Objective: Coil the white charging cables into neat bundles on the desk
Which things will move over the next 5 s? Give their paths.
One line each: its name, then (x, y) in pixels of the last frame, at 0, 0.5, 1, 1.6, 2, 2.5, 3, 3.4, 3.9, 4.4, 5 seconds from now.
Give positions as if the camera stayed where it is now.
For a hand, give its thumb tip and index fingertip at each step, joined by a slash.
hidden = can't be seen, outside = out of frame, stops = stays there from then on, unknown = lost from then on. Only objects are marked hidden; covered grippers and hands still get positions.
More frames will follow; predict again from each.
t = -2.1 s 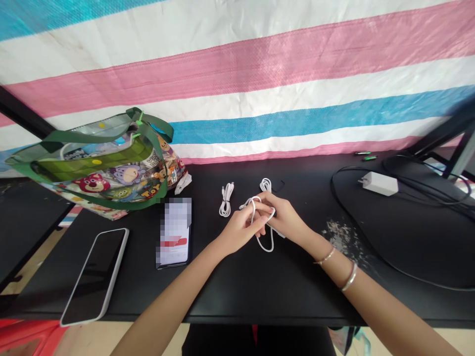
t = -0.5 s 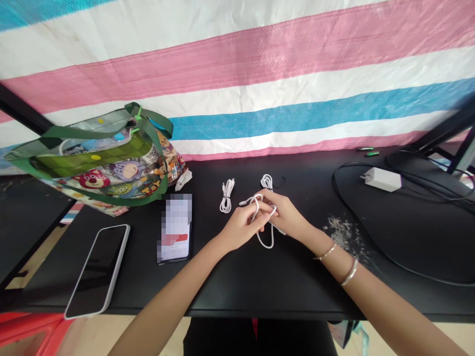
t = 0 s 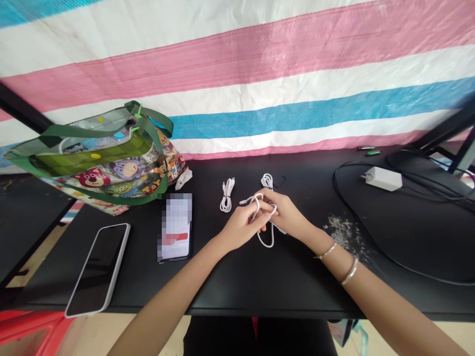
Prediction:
left hand: (270, 213)/(277, 215) (270, 214)/(276, 215) (270, 215)/(276, 215) (269, 213)/(278, 214) (270, 214)/(277, 215) (269, 215)/(277, 216) (269, 210)/(275, 214) (272, 206)/(283, 213) (266, 201)/(284, 211) (265, 199)/(284, 216) (260, 196)/(282, 214)

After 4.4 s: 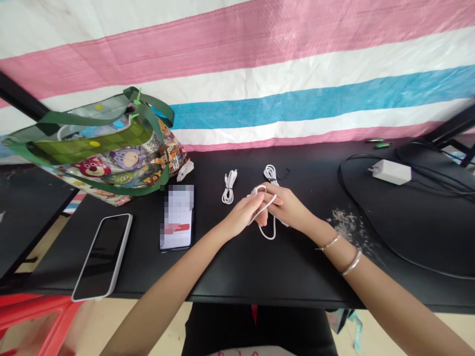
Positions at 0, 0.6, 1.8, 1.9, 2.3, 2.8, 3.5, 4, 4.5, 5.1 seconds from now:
left hand: (268, 190)/(287, 207) (263, 186)/(285, 205) (267, 190)/(286, 208) (268, 190)/(286, 208) (267, 190)/(285, 209) (267, 188)/(285, 208) (271, 195)/(286, 213) (275, 199)/(285, 215) (276, 197)/(287, 213) (255, 182)/(263, 191)

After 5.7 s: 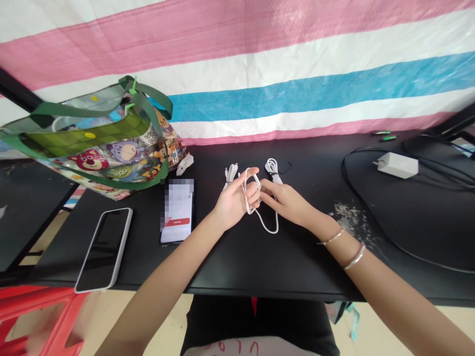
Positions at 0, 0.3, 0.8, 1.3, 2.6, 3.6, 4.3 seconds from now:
left hand: (245, 174)/(258, 172) (245, 172)/(258, 173) (246, 172)/(257, 175) (248, 175)/(258, 179) (264, 183)/(268, 189) (258, 181)/(268, 184) (231, 168)/(231, 149)
right hand: (255, 194)/(264, 199) (255, 194)/(263, 200) (255, 195)/(263, 201) (254, 196)/(261, 202) (256, 196)/(257, 201) (255, 196)/(259, 203) (255, 196)/(250, 194)

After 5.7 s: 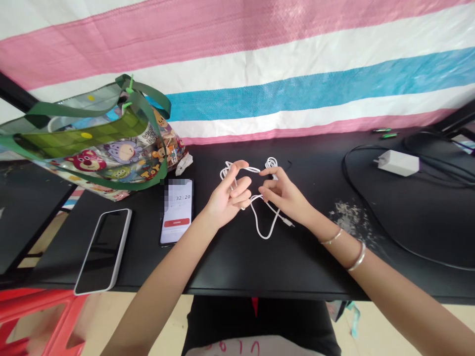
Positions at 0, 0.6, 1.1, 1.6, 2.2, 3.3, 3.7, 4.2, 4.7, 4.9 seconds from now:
white charging cable: (252, 197) (253, 200) (252, 200) (247, 204) (248, 206) (248, 208) (247, 207) (244, 203) (250, 200) (249, 197)
left hand: (233, 166)/(247, 169) (243, 173)/(251, 176) (246, 173)/(253, 176) (242, 172)/(249, 175) (246, 175)/(252, 176) (257, 182)/(267, 189) (247, 176)/(255, 172) (235, 171)/(233, 152) (239, 173)/(246, 153) (234, 171)/(236, 148)
right hand: (257, 190)/(259, 178) (255, 192)/(254, 187) (253, 192)/(256, 197) (251, 202)/(258, 208) (251, 205)/(257, 210) (251, 206)/(250, 210) (252, 205)/(254, 209) (253, 203)/(245, 194) (253, 198)/(251, 195) (260, 194)/(255, 192)

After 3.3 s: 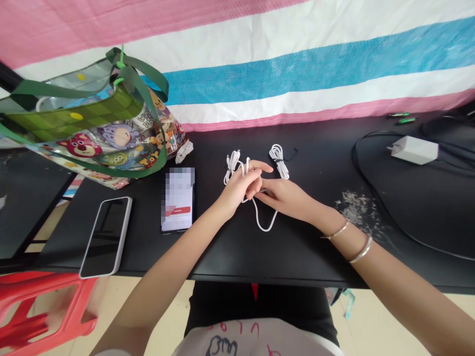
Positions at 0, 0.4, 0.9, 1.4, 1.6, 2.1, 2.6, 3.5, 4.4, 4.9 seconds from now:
white charging cable: (251, 196) (249, 195) (246, 191) (253, 188) (252, 184) (261, 177) (261, 176) (255, 186) stops
left hand: (261, 169)/(272, 175) (250, 163)/(259, 158) (237, 157)/(235, 137) (242, 159)/(250, 136) (236, 157)/(239, 131) (233, 154)/(237, 145) (263, 162)/(269, 167) (280, 180)/(290, 187) (282, 190)/(296, 203) (283, 181)/(295, 193)
right hand: (254, 195)/(252, 199) (254, 193)/(257, 197) (256, 191)/(248, 182) (257, 185)/(254, 183) (264, 181)/(258, 179) (284, 159)/(281, 167) (273, 158)/(268, 168) (264, 168)/(261, 178) stops

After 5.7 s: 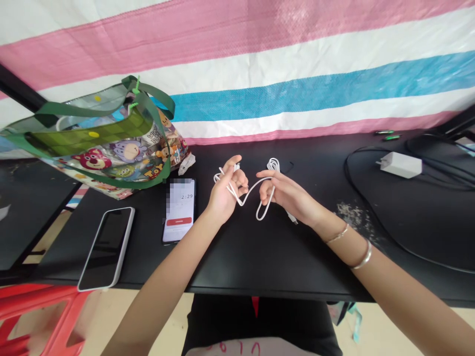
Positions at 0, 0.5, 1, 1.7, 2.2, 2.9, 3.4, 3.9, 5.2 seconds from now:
white charging cable: (245, 197) (250, 195) (258, 190) (252, 191) (252, 194) (254, 193) (244, 199) (247, 204) (259, 191)
left hand: (234, 164)/(240, 158) (242, 168)/(247, 165) (258, 176)/(265, 180) (261, 179)/(262, 186) (270, 182)/(278, 189) (264, 177)/(270, 183) (239, 171)/(248, 170) (236, 165)/(241, 168) (279, 195)/(282, 214)
right hand: (267, 179)/(257, 178) (275, 175)/(275, 170) (276, 171)/(274, 172) (275, 176)/(266, 180) (270, 182)/(257, 186) (269, 182)/(265, 182) (254, 202)/(252, 204) (257, 203)/(259, 206) (271, 175)/(271, 179)

